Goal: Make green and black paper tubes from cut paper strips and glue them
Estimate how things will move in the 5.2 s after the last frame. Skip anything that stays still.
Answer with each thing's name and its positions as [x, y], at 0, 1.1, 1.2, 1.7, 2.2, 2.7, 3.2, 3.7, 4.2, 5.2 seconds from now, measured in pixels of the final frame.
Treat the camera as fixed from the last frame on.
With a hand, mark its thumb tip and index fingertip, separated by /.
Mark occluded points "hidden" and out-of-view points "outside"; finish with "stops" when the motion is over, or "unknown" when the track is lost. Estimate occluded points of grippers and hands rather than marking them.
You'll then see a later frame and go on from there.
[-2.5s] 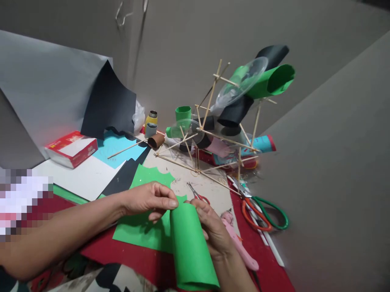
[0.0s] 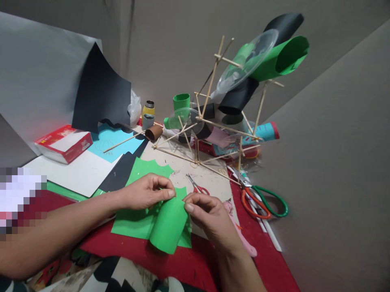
green paper tube: [169, 226] [171, 236] [169, 234] [173, 225] [198, 195] [193, 181] [176, 182] [174, 178] [176, 224] [178, 232]
left hand: [181, 192]/[172, 201] [180, 198]/[167, 205] [179, 198]/[169, 204] [178, 190]/[176, 199] [175, 179]/[182, 178] [170, 189]/[179, 174] [169, 188]/[177, 178] [167, 173]/[164, 177] [175, 198]/[164, 200] [180, 230]/[173, 232]
right hand: [184, 205]/[184, 208] [187, 209]/[184, 211] [186, 207]/[183, 208] [189, 198]/[187, 204] unknown

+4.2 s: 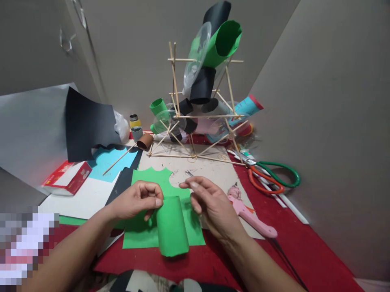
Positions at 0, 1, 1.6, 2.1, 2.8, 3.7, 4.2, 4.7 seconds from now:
green paper tube: [172, 226] [175, 235] [181, 226] [182, 225] [181, 223] [178, 234] [172, 229] [172, 235]
left hand: [165, 202]/[158, 207] [179, 232]/[174, 236] [174, 229]/[173, 225] [177, 230]/[184, 226] [177, 226]/[181, 235] [178, 229]/[177, 230] [178, 233]/[182, 221] [176, 234]/[175, 229]
right hand: [189, 183]/[188, 184] [177, 219]/[176, 217] [181, 218]/[178, 215] [184, 224]/[181, 215] [186, 223]/[182, 223] [188, 226]/[189, 235] stops

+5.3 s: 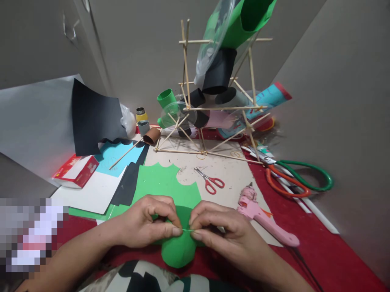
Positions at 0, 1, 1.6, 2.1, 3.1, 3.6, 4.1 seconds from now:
green paper tube: [179, 240] [179, 250] [177, 244] [181, 245] [180, 245] [182, 252] [181, 250]
left hand: [183, 235]/[182, 239] [179, 236]/[179, 230] [183, 236]/[181, 240] [176, 235]/[182, 222] [185, 240]/[186, 248] [178, 239]/[180, 228] [183, 244]/[185, 231]
right hand: [191, 233]/[193, 240] [190, 240]/[198, 245] [188, 242]/[191, 246] [196, 232]/[200, 242] [187, 241]/[190, 245] [196, 236]/[200, 244] [190, 237]/[195, 245]

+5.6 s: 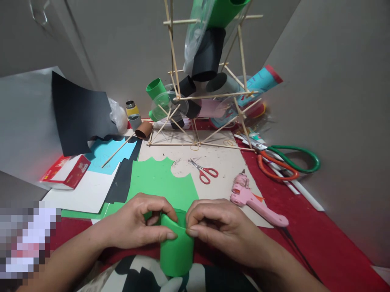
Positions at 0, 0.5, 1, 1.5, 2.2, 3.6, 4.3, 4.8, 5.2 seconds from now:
green paper tube: [177, 244] [174, 243] [177, 244] [176, 240] [175, 243] [177, 245] [172, 245] [174, 250] [170, 257]
left hand: [176, 236]/[175, 226] [179, 237]/[180, 241] [176, 237]/[178, 224] [174, 233]/[176, 219] [176, 231]/[176, 234] [174, 231]/[174, 225] [179, 229]/[176, 236] [177, 235]/[176, 229] [179, 235]/[175, 241]
right hand: [185, 229]/[191, 237] [181, 233]/[185, 241] [182, 232]/[187, 235] [187, 226]/[194, 236] [185, 235]/[187, 236] [187, 226]/[189, 234] [181, 234]/[181, 234] [185, 230]/[190, 240] [180, 237]/[186, 250]

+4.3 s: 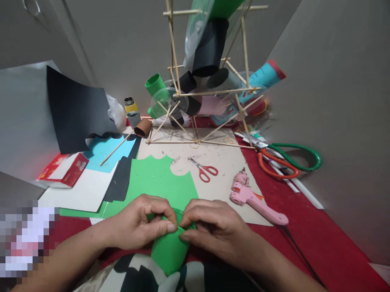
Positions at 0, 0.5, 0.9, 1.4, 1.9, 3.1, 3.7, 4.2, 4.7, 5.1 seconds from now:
green paper tube: [171, 245] [172, 250] [169, 258] [168, 208] [166, 199] [171, 179] [174, 180] [175, 181] [166, 184] [164, 185]
left hand: [178, 229]/[175, 235] [176, 235]/[175, 229] [179, 235]/[174, 241] [157, 191]/[172, 172] [173, 215]/[166, 169] [161, 181]/[156, 190] [166, 182]/[166, 194] [167, 186]/[175, 193] [158, 183]/[168, 189] [161, 191]/[167, 196]
right hand: [180, 234]/[181, 234] [184, 230]/[189, 240] [180, 237]/[186, 250] [194, 211]/[195, 217] [188, 205]/[187, 203] [189, 186]/[189, 183] [189, 182]/[188, 188] [187, 181]/[186, 190] [183, 196]/[182, 199] [183, 200]/[181, 204]

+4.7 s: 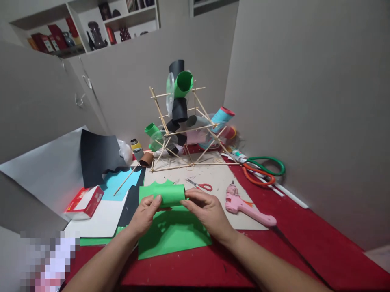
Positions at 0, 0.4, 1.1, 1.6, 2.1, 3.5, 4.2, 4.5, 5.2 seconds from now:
green paper tube: [169, 195] [167, 196] [168, 191] [168, 192] [168, 194] [170, 200] [169, 205] [169, 205] [174, 210]
left hand: [163, 195]/[172, 202] [166, 200]/[172, 207] [160, 194]/[167, 191] [158, 193]/[160, 196] [151, 190]/[153, 202] [161, 198]/[158, 209] [162, 211]/[164, 221] [163, 212]/[164, 222] [169, 215]/[171, 219]
right hand: [180, 201]/[181, 205] [180, 202]/[181, 209] [181, 201]/[179, 206] [182, 199]/[180, 203] [182, 198]/[181, 202] [178, 202]/[183, 212] [185, 204]/[193, 217] [183, 201]/[185, 207] [183, 203]/[184, 209]

